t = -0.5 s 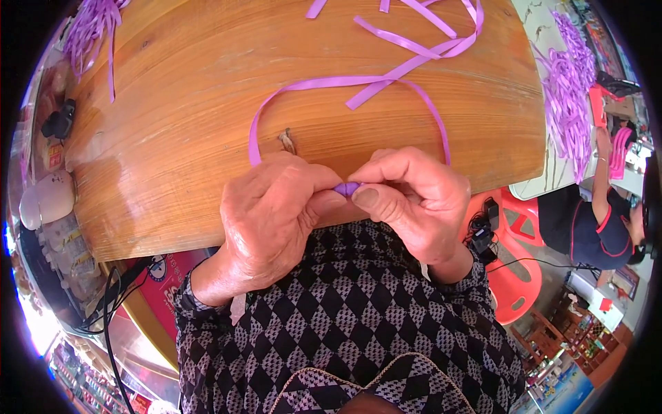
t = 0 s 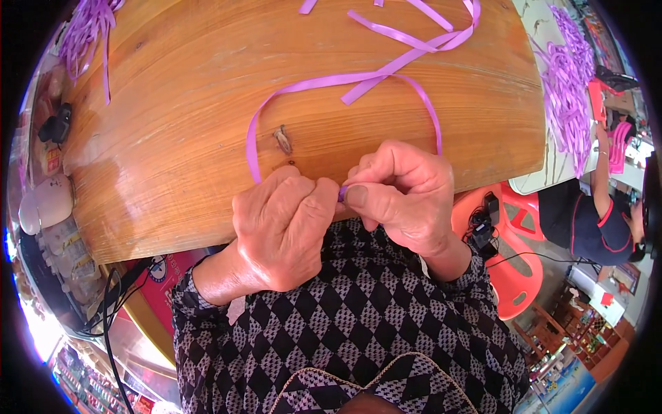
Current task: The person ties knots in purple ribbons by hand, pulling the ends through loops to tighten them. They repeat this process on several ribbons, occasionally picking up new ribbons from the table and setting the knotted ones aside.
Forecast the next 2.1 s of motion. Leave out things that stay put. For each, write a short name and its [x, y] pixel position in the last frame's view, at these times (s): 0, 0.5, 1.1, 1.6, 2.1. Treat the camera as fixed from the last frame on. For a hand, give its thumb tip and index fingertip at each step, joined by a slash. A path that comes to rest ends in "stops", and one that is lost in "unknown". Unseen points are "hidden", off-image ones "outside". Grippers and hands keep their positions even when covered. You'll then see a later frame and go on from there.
purple ribbon loop with clasp: [342, 194] [341, 182] [341, 197] [394, 156] hidden
left hand: [312, 224]/[329, 179] [334, 185]/[330, 186] [334, 191]/[330, 208] [305, 165]/[308, 130] [306, 131]/[314, 94]
right hand: [352, 192]/[360, 190] [346, 187]/[350, 164] [363, 208]/[349, 182] [417, 153]/[415, 142] unknown

